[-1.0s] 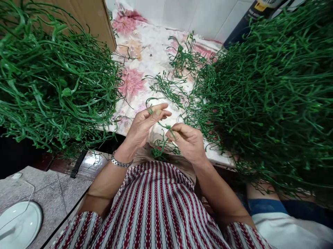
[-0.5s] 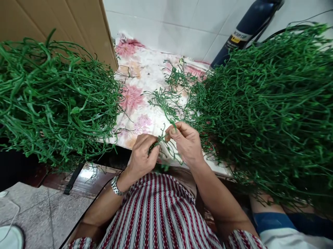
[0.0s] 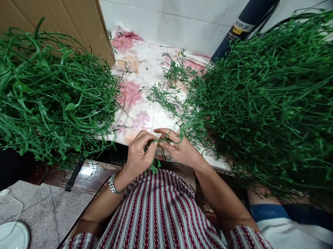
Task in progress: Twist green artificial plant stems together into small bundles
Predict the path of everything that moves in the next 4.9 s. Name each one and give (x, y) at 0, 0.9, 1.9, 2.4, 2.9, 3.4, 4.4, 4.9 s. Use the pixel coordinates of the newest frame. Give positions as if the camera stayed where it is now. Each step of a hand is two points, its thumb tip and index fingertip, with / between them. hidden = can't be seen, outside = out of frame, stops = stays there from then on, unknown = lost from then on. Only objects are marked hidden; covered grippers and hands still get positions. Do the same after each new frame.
green branched stem with bud: (165, 140) (143, 128) (150, 128) (149, 129) (146, 134) (137, 138) (160, 125) (147, 117)
small bundle of green stems: (155, 160) (145, 158) (147, 161) (147, 158) (150, 170) (141, 162) (153, 156) (154, 153)
left hand: (156, 143)/(160, 141) (145, 133)/(145, 138) (148, 135)/(151, 137) (148, 137)/(149, 138) (147, 144)/(144, 152) (139, 132)/(136, 142) (158, 133)/(161, 133) (151, 122)/(152, 125)
right hand: (161, 142)/(155, 132) (148, 148)/(154, 155) (149, 154)/(152, 141) (152, 146)/(150, 149) (154, 159)/(159, 168) (185, 153)/(180, 162) (151, 150)/(148, 139) (151, 154)/(150, 156)

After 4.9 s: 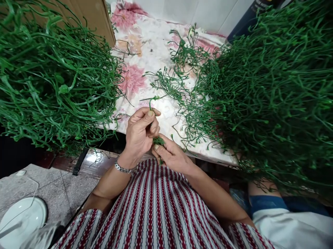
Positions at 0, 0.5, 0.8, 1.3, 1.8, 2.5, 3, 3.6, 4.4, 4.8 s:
green branched stem with bud: (151, 104) (159, 94) (163, 88) (158, 113) (159, 115) (175, 112) (181, 114) (151, 129) (165, 116) (160, 119)
small bundle of green stems: (158, 144) (154, 177) (183, 140) (186, 137) (176, 132) (188, 127) (188, 128) hidden hidden hidden
right hand: (154, 145)/(154, 147) (165, 159)/(155, 153) (182, 143)/(174, 135) (184, 138)/(188, 120) (178, 135)/(178, 120) (189, 122)/(188, 120) (187, 125)/(181, 120) (218, 124)/(212, 131) (172, 134)/(173, 111) (172, 136)/(174, 146)

